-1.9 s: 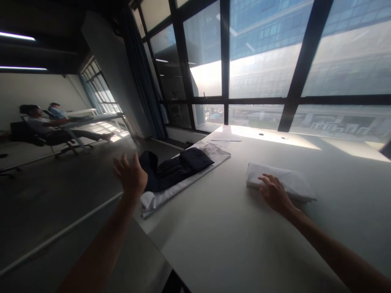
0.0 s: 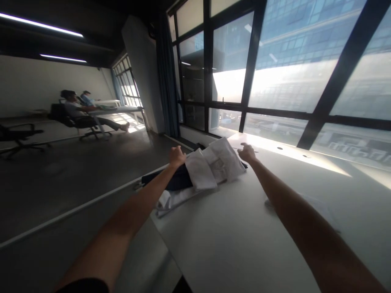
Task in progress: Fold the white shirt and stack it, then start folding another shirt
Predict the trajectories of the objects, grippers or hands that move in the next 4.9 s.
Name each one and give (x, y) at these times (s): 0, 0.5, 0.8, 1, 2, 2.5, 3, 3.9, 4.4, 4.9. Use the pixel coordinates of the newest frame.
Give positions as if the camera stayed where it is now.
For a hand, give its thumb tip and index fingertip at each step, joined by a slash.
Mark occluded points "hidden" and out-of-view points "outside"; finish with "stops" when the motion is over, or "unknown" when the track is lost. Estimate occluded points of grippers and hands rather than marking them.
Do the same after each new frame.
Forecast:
white trousers: (214, 163) (214, 167) (211, 167) (216, 179) stops
white button-up shirt: (305, 208) (305, 208) (305, 208) (305, 208) (252, 178) (228, 165) (226, 170) (223, 170) (241, 179) (268, 192)
left hand: (196, 152)/(190, 148) (196, 167)/(198, 170) (178, 184)/(174, 194) (202, 199)/(192, 214) (238, 184)/(238, 182) (216, 170)/(216, 172) (212, 179)/(218, 173) (250, 191)/(254, 183) unknown
right hand: (238, 150)/(238, 146) (233, 168)/(232, 168) (250, 155)/(249, 154) (262, 172)/(262, 166) unknown

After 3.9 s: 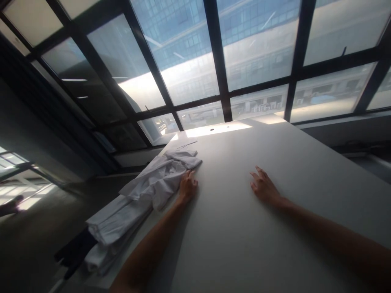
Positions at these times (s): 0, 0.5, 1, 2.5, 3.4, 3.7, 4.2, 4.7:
white button-up shirt: (162, 179) (177, 177) (195, 174) (248, 178) (249, 176) (248, 176) (247, 176) (243, 176)
right hand: (251, 183)/(249, 173) (251, 181)/(249, 172) (273, 161)/(271, 158) (259, 186)/(254, 178) (258, 181)/(256, 173) stops

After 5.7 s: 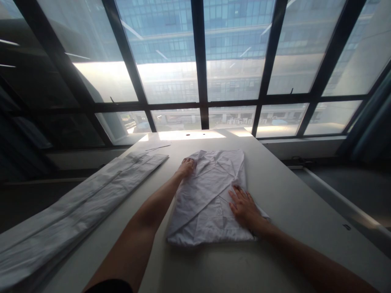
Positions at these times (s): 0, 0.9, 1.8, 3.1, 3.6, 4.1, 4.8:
left hand: (194, 164)/(195, 162) (211, 180)/(212, 174) (212, 180)/(212, 174) (193, 199)/(197, 189) (193, 198)/(197, 188) (194, 196)/(198, 187) (195, 194)/(198, 186)
right hand: (232, 203)/(229, 191) (250, 185)/(248, 182) (261, 184)/(259, 179) (242, 192)/(239, 183) (241, 196)/(237, 187) (240, 194)/(237, 186) (229, 186)/(227, 176)

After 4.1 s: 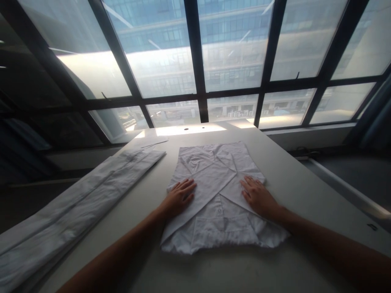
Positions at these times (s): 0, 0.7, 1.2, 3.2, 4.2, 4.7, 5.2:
left hand: (193, 195)/(197, 185) (194, 193)/(198, 184) (195, 190)/(199, 182) (134, 166)/(132, 160) (193, 184)/(198, 177) stops
right hand: (244, 192)/(240, 182) (231, 183)/(229, 172) (233, 179)/(231, 170) (218, 173)/(215, 168) (241, 154)/(238, 153) (312, 173)/(308, 175) (317, 170)/(312, 169)

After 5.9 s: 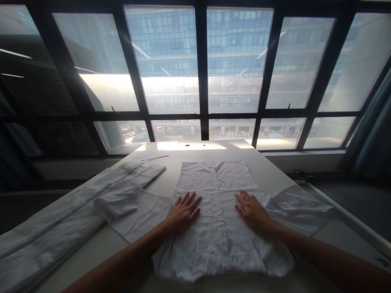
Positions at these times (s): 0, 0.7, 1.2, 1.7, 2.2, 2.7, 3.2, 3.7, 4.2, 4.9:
left hand: (198, 209)/(201, 197) (214, 256)/(221, 245) outside (222, 272)/(235, 241) (219, 282)/(232, 248) (207, 172)/(207, 170) (216, 168)/(211, 165) (212, 164)/(212, 162) (210, 163)/(211, 162) (209, 161)/(208, 160)
right hand: (236, 205)/(235, 195) (239, 241)/(239, 240) outside (233, 239)/(223, 220) (237, 256)/(225, 232) (224, 180)/(222, 174) (217, 170)/(215, 166) stops

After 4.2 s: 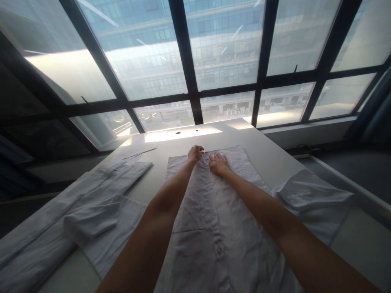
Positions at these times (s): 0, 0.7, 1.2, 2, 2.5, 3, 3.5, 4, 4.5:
white button-up shirt: (215, 208) (215, 209) (217, 209) (218, 219) (217, 195) stops
left hand: (204, 153)/(204, 151) (202, 151)/(201, 150) (202, 155)/(206, 150) (189, 233)/(191, 212) (194, 199)/(195, 186) (205, 195)/(205, 182) (217, 200)/(220, 186) (219, 200)/(220, 186) (219, 200)/(218, 183)
right hand: (210, 161)/(210, 156) (210, 161)/(210, 156) (211, 161)/(214, 154) (235, 209)/(237, 192) (231, 178)/(232, 168) (226, 177)/(226, 167) (214, 190)/(213, 182) (213, 189)/(214, 178) (218, 189)/(215, 179)

